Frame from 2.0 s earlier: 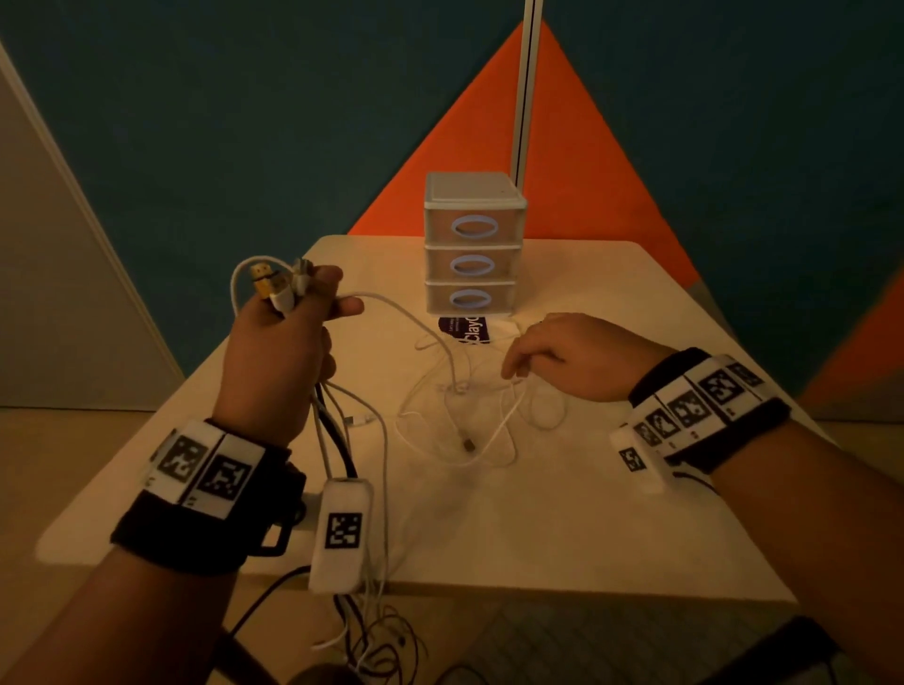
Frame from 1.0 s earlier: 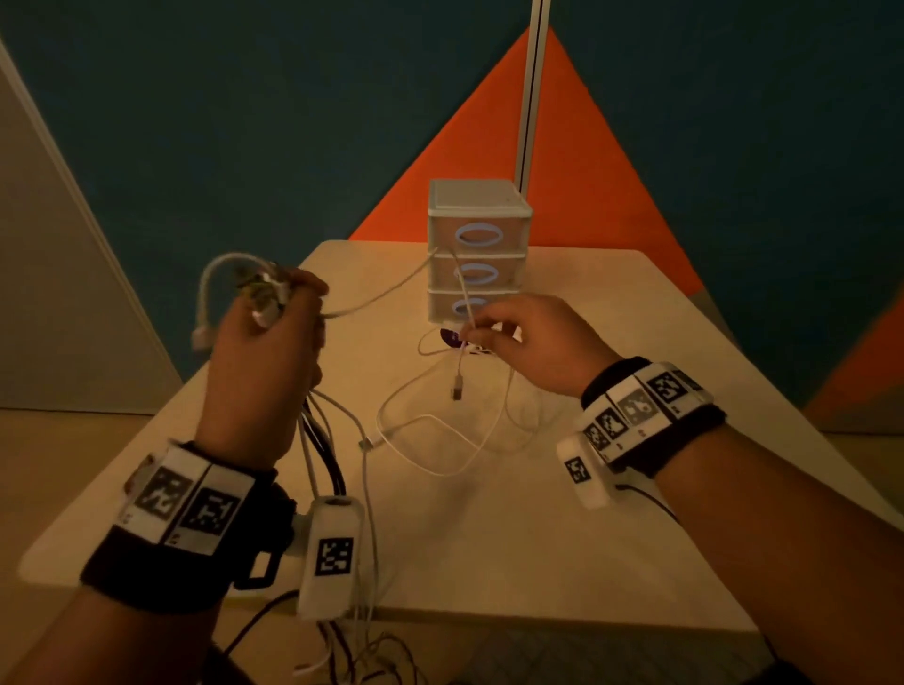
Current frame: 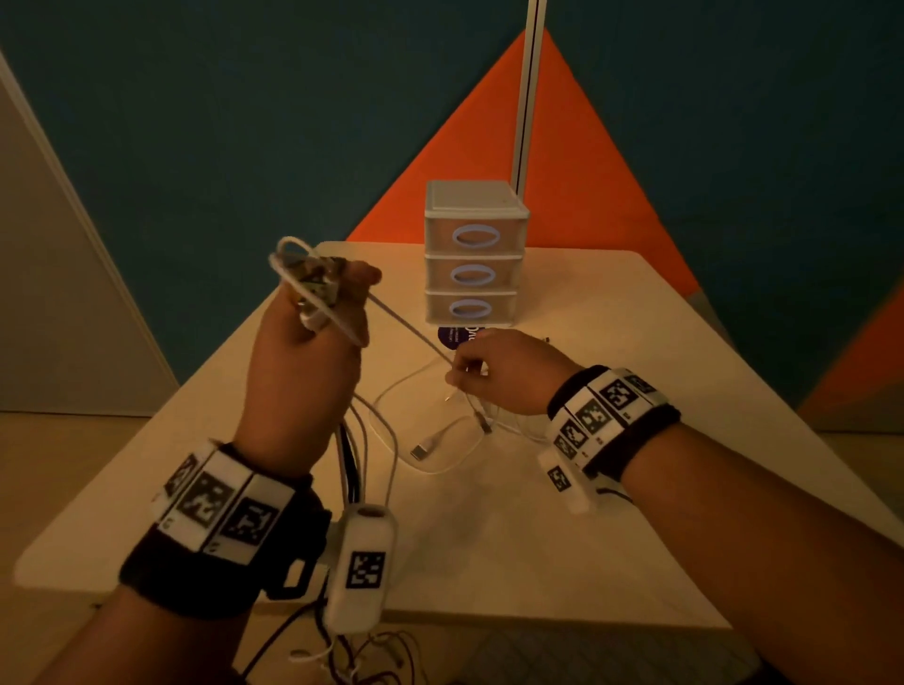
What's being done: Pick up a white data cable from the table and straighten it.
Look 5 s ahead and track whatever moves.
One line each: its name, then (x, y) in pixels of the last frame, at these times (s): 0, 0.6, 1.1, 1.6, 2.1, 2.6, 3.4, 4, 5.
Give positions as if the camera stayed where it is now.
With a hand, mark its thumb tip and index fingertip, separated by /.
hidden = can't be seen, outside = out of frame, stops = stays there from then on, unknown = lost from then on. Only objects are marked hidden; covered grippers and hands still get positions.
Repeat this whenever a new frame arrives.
bundle of black and white cables: (343, 431) (285, 403) (371, 450) (370, 471) (327, 421) (327, 436) (375, 594) (376, 614) (393, 609)
white data cable: (417, 335) (411, 268) (441, 335) (452, 342) (427, 291) (476, 273) (486, 514) (485, 511) (493, 462)
left hand: (354, 277)/(373, 275) (233, 228)/(265, 246) (438, 312)/(439, 350) (422, 332)/(442, 335) (304, 259)/(330, 289) (337, 273)/(360, 298) (497, 463)/(510, 476) (509, 476)/(520, 499) (485, 440)/(514, 464)
right hand: (448, 371)/(459, 382) (502, 291)/(500, 320) (448, 334)/(443, 330) (469, 326)/(471, 327) (527, 358)/(538, 377) (591, 468)/(588, 478) (555, 502)/(543, 524) (626, 564)/(574, 461) (559, 443)/(547, 455)

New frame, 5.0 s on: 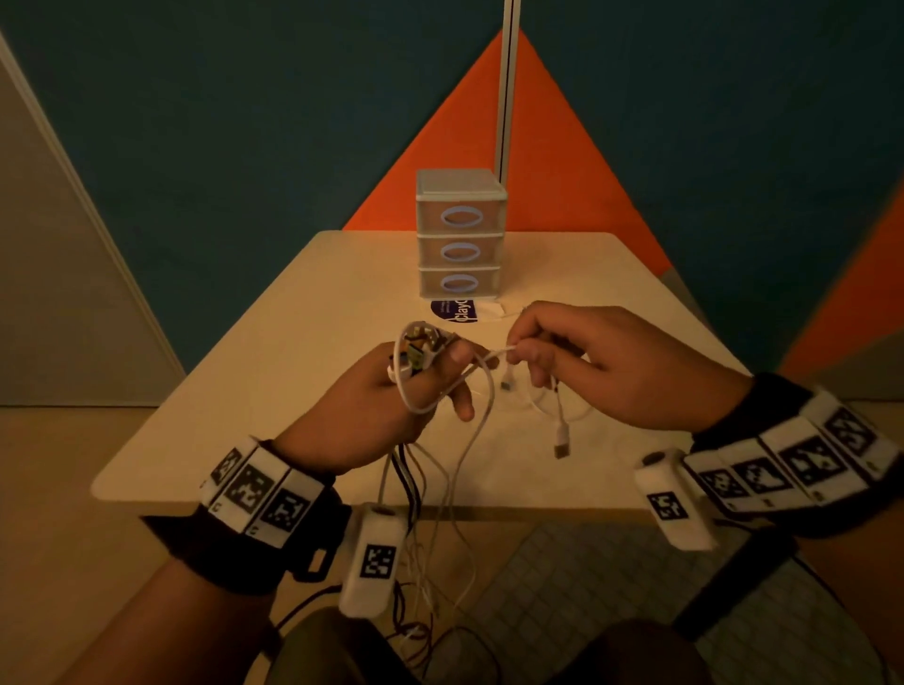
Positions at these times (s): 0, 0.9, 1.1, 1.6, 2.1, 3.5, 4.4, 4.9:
bundle of black and white cables: (404, 463) (406, 453) (406, 464) (415, 490) (426, 485) (390, 459) (430, 439) (429, 410)
white data cable: (473, 364) (458, 383) (469, 381) (613, 303) (621, 333) (563, 446) hidden hidden
left hand: (466, 343)/(489, 366) (468, 335)/(481, 346) (471, 347)/(481, 357) (509, 389)/(502, 402) (504, 390)/(500, 401) (398, 317)/(426, 329) (466, 336)/(433, 352) (454, 359)/(484, 370)
right hand: (521, 349)/(513, 360) (497, 376)/(481, 381) (479, 404)/(473, 395) (520, 331)/(504, 324) (519, 359)/(516, 342) (545, 321)/(511, 347) (460, 475)/(457, 402) (410, 412)/(391, 425)

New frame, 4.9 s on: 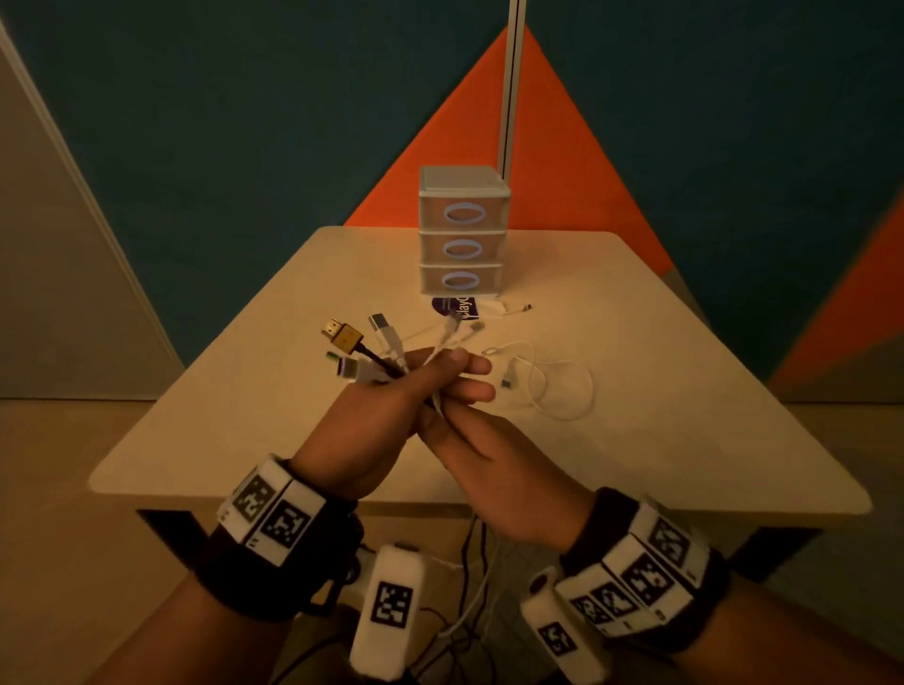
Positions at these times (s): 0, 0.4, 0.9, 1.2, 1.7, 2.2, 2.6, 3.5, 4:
bundle of black and white cables: (431, 407) (409, 434) (375, 446) (358, 446) (376, 445) (460, 488) (434, 503) (409, 498) (391, 523)
short white data cable: (586, 376) (586, 376) (535, 367) (539, 343) (583, 325) (529, 293) (501, 372) (555, 496) (616, 363)
left hand: (457, 355)/(487, 367) (402, 310)/(436, 290) (375, 326)/(397, 339) (362, 333)/(384, 345) (381, 336)/(404, 348) (496, 368)/(534, 371) (486, 377)/(488, 428) (490, 393)/(465, 433) (494, 445)/(495, 458)
right hand: (412, 408)/(393, 421) (427, 458)/(445, 510) (510, 342)/(536, 341) (544, 315)/(547, 329) (600, 274)/(595, 279) (600, 200)/(586, 204) (596, 262)/(588, 255) (483, 424)/(464, 399) (608, 365)/(597, 376)

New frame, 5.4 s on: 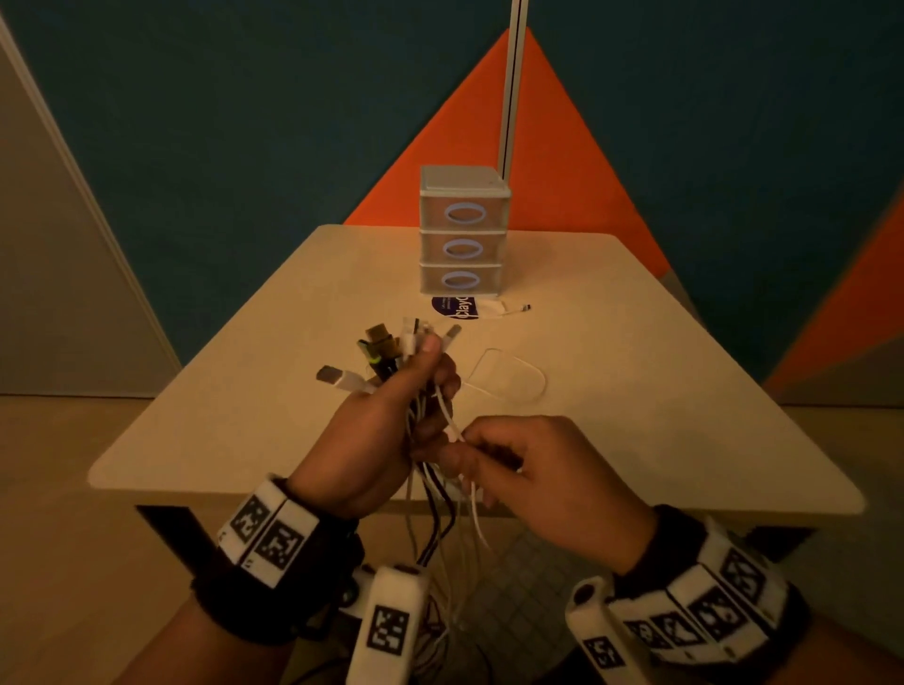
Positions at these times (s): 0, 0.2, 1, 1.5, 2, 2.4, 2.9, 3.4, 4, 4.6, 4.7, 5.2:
bundle of black and white cables: (427, 459) (409, 450) (352, 481) (351, 482) (420, 462) (361, 417) (370, 448) (353, 441) (341, 430) (376, 446) (392, 458) (377, 474)
thin white data cable: (494, 360) (494, 360) (419, 391) (457, 365) (480, 436) (436, 395) (559, 346) (516, 327) (525, 336) (545, 318) (539, 347) (490, 427)
left hand: (435, 335)/(442, 381) (377, 322)/(392, 374) (357, 353)/(320, 393) (354, 345)/(320, 387) (414, 310)/(428, 353) (269, 272)/(297, 293) (392, 294)/(408, 322) (356, 288)/(374, 310) (314, 279)/(321, 318) (365, 287)/(376, 324) (396, 297)/(406, 336) (438, 338)/(442, 373)
right hand: (446, 451)/(459, 474) (433, 496)/(445, 524) (442, 389)/(430, 377) (466, 297)/(466, 297) (453, 390)/(456, 354) (518, 443)/(535, 480) (649, 312)/(646, 369) (590, 336)/(601, 383) (624, 337)/(631, 379) (580, 465)/(614, 509) (540, 485)/(567, 530) (563, 528)/(576, 527)

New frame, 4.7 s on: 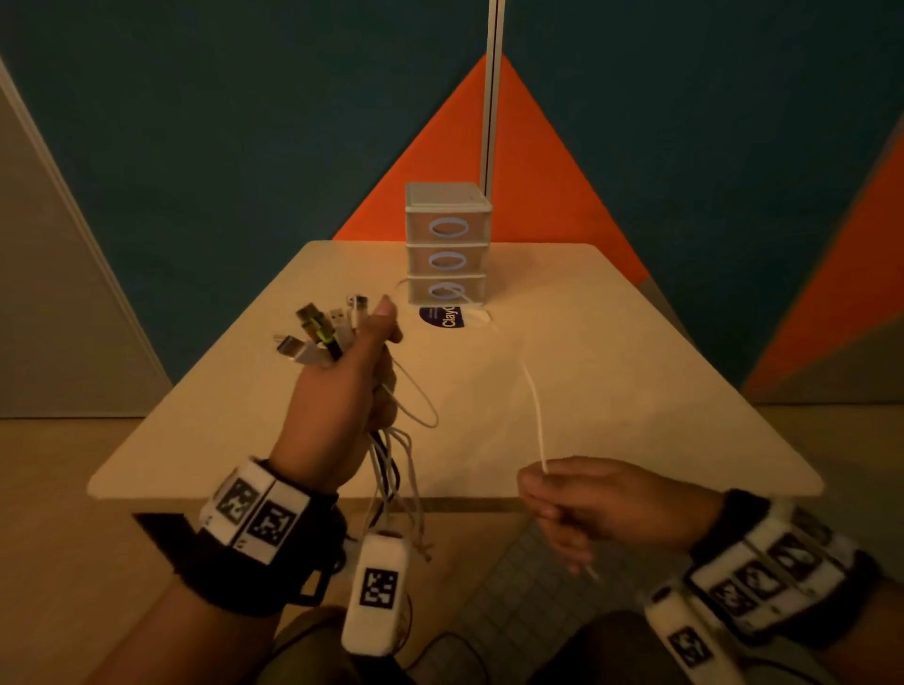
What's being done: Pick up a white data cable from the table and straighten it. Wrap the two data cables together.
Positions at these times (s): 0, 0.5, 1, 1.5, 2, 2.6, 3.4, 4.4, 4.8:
bundle of black and white cables: (383, 452) (369, 465) (377, 464) (406, 456) (445, 496) (449, 480) (430, 427) (496, 427) (496, 448)
thin white data cable: (508, 343) (472, 412) (509, 395) hidden hidden hidden hidden hidden hidden
left hand: (383, 305)/(393, 340) (421, 340)/(426, 373) (414, 363)/(424, 333) (425, 314)/(434, 372) (462, 442)/(473, 429) (474, 399)/(466, 394) (406, 300)/(426, 298) (461, 426)/(469, 419) (459, 477)/(472, 462)
right hand: (519, 474)/(545, 514) (542, 513)/(554, 512) (550, 410)/(562, 441) (542, 552)/(504, 513) (394, 360)/(368, 349) (407, 351)/(428, 361) (437, 439)/(464, 480) (487, 406)/(498, 432) (447, 378)/(468, 478)

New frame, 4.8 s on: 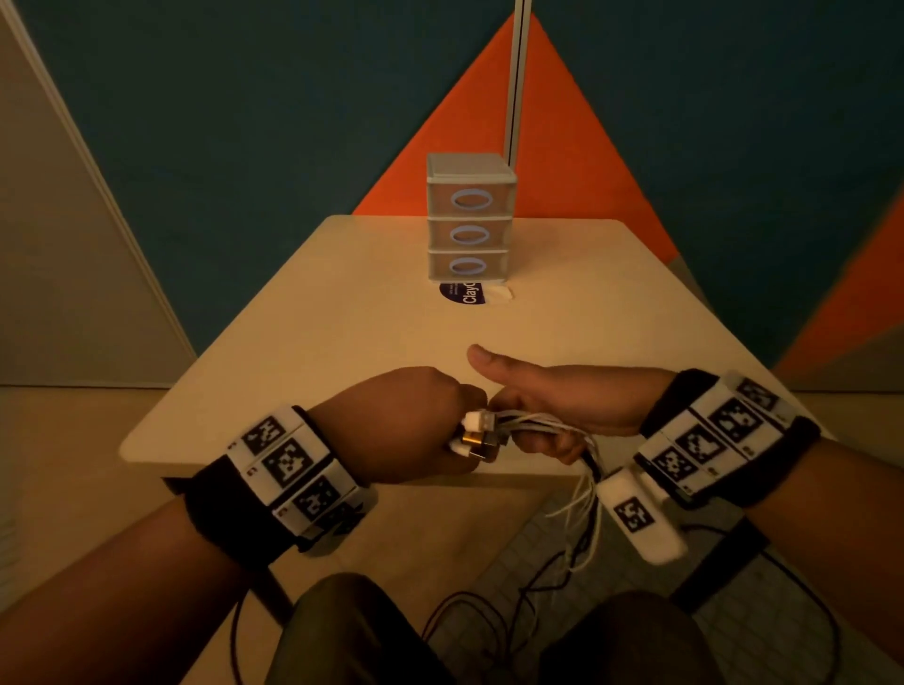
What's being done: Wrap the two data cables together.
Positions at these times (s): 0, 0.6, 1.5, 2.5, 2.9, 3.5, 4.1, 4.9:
bundle of black and white cables: (520, 424) (486, 439) (482, 406) (430, 379) (451, 407) (496, 404) (501, 411) (483, 397)
left hand: (481, 453)/(494, 438) (475, 437)/(461, 431) (474, 424)/(477, 397) (410, 246)/(405, 321) (490, 378)/(437, 382) (458, 404)/(507, 366) (474, 405)/(461, 416) (480, 410)/(496, 365)
right hand: (472, 351)/(491, 454) (461, 459)/(475, 462) (469, 437)/(489, 445) (474, 409)/(498, 445) (512, 415)/(529, 467) (506, 366)/(537, 403) (478, 459)/(504, 452) (479, 418)/(503, 432)

